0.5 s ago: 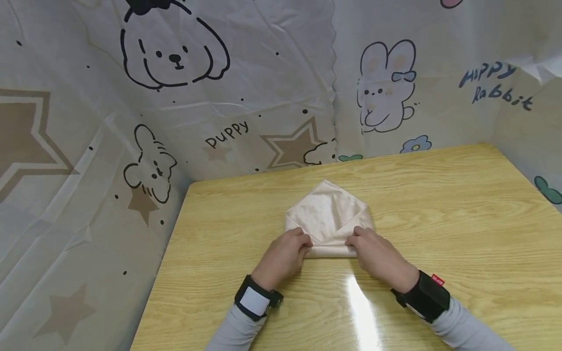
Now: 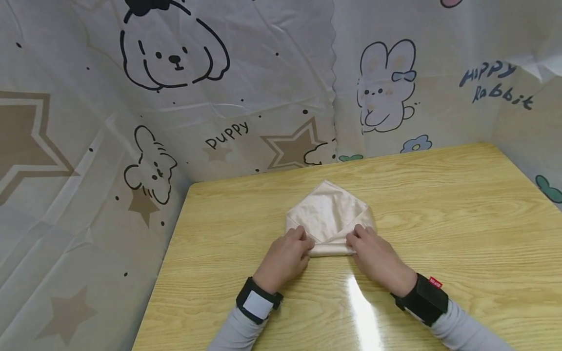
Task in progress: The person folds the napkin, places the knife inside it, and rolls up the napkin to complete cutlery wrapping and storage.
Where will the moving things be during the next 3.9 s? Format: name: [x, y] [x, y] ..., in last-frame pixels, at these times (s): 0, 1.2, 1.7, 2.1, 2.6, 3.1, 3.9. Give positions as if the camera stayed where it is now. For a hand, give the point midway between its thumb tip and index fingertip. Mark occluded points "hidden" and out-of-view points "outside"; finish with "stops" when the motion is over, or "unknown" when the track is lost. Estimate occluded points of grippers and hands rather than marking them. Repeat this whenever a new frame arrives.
right hand: [343, 247] [343, 241] [344, 237] [344, 233] [348, 241] [348, 240] [348, 235]

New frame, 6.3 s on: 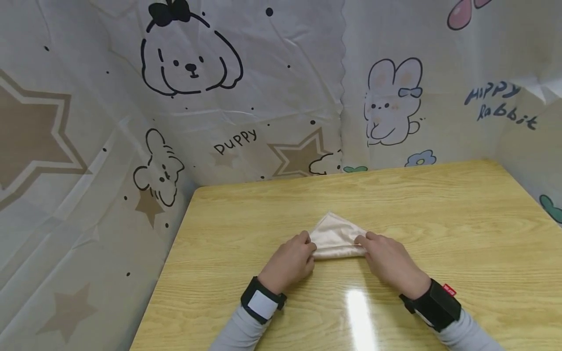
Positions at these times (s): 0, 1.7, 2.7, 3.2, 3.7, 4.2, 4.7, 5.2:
cream satin napkin: [336, 240] [336, 246] [336, 249] [336, 251] [336, 253] [337, 255] [338, 254] [335, 245]

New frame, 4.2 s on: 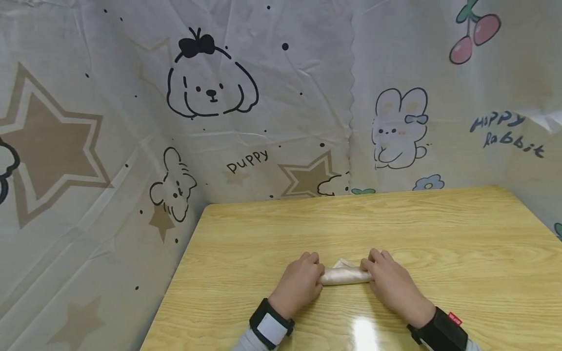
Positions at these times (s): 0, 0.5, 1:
left hand: [313, 275] [314, 271] [316, 264]

